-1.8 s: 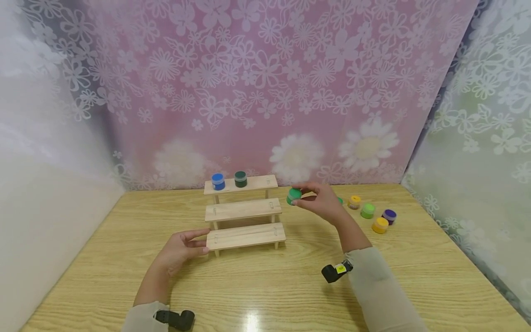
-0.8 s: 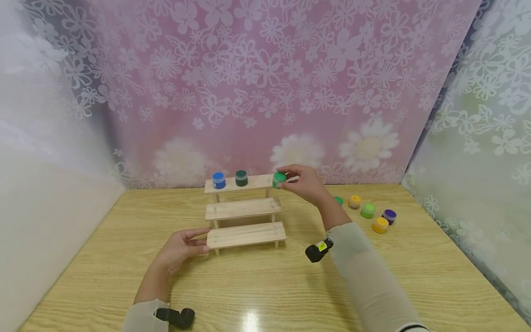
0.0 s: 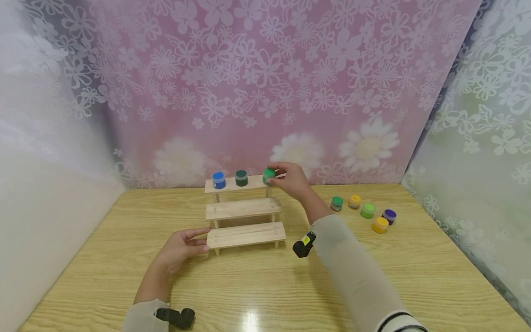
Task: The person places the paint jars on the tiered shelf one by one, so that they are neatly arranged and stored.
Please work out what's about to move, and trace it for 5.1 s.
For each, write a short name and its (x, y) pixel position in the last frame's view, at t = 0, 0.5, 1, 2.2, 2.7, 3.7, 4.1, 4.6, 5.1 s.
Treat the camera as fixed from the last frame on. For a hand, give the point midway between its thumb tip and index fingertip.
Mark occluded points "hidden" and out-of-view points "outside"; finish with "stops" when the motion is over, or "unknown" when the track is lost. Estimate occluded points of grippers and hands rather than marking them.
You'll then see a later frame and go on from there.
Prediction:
right hand: (272, 173) (270, 172) (273, 173) (299, 181) (314, 183) (340, 191) (344, 195) (343, 200) (341, 202)

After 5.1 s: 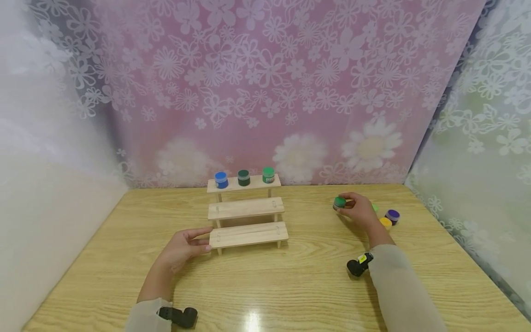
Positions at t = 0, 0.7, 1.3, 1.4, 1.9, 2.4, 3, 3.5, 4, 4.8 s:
green paint jar: (339, 203) (336, 204) (332, 203) (331, 203) (326, 203) (319, 202) (312, 202) (304, 203) (294, 202) (271, 203)
right hand: (343, 202) (340, 202) (335, 200) (335, 201) (329, 201) (323, 201) (315, 201) (307, 203) (298, 202) (276, 202)

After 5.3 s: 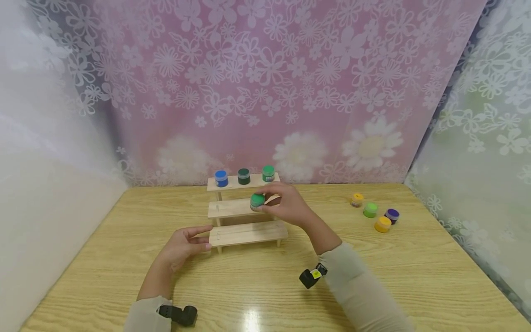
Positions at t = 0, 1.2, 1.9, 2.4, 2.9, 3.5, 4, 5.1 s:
green paint jar: (257, 202) (233, 205) (226, 206) stops
right hand: (262, 202) (237, 204) (230, 204) (231, 204) (240, 201) (250, 203) (261, 205) (303, 202)

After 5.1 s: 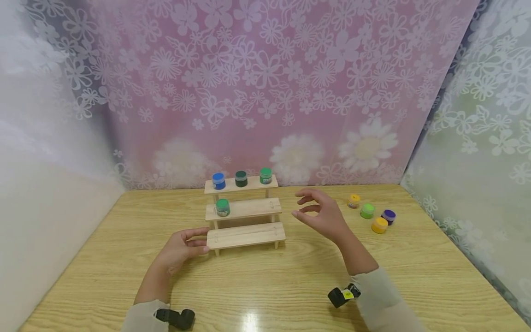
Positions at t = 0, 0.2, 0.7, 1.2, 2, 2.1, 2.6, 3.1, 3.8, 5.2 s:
yellow paint jar: (379, 225) (379, 225) (379, 225) (379, 225) (379, 225) (379, 225) (379, 225) (379, 225) (380, 225) (368, 221)
right hand: (300, 204) (307, 204) (320, 205) (333, 209) (361, 210) (365, 210) (376, 210) (382, 214) (386, 218) (373, 217)

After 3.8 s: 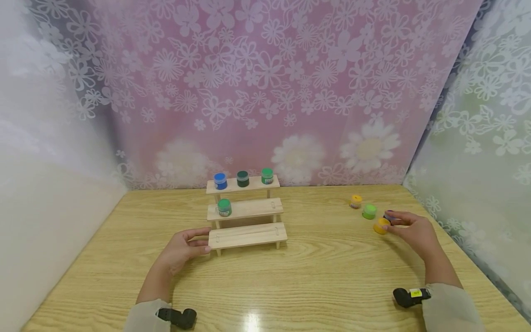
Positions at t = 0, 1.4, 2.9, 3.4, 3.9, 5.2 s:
yellow paint jar: (382, 226) (370, 221) (341, 217) (330, 214) (319, 210) (281, 202)
right hand: (388, 219) (375, 217) (347, 215) (336, 211) (324, 209) (287, 201)

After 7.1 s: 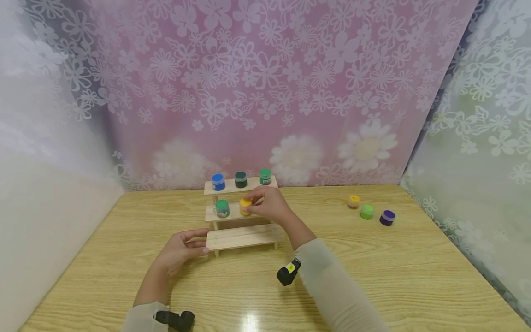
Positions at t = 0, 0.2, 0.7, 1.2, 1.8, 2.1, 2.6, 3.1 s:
right hand: (249, 205) (248, 205) (256, 201) (265, 200) (274, 200) (283, 200) (297, 199) (314, 198)

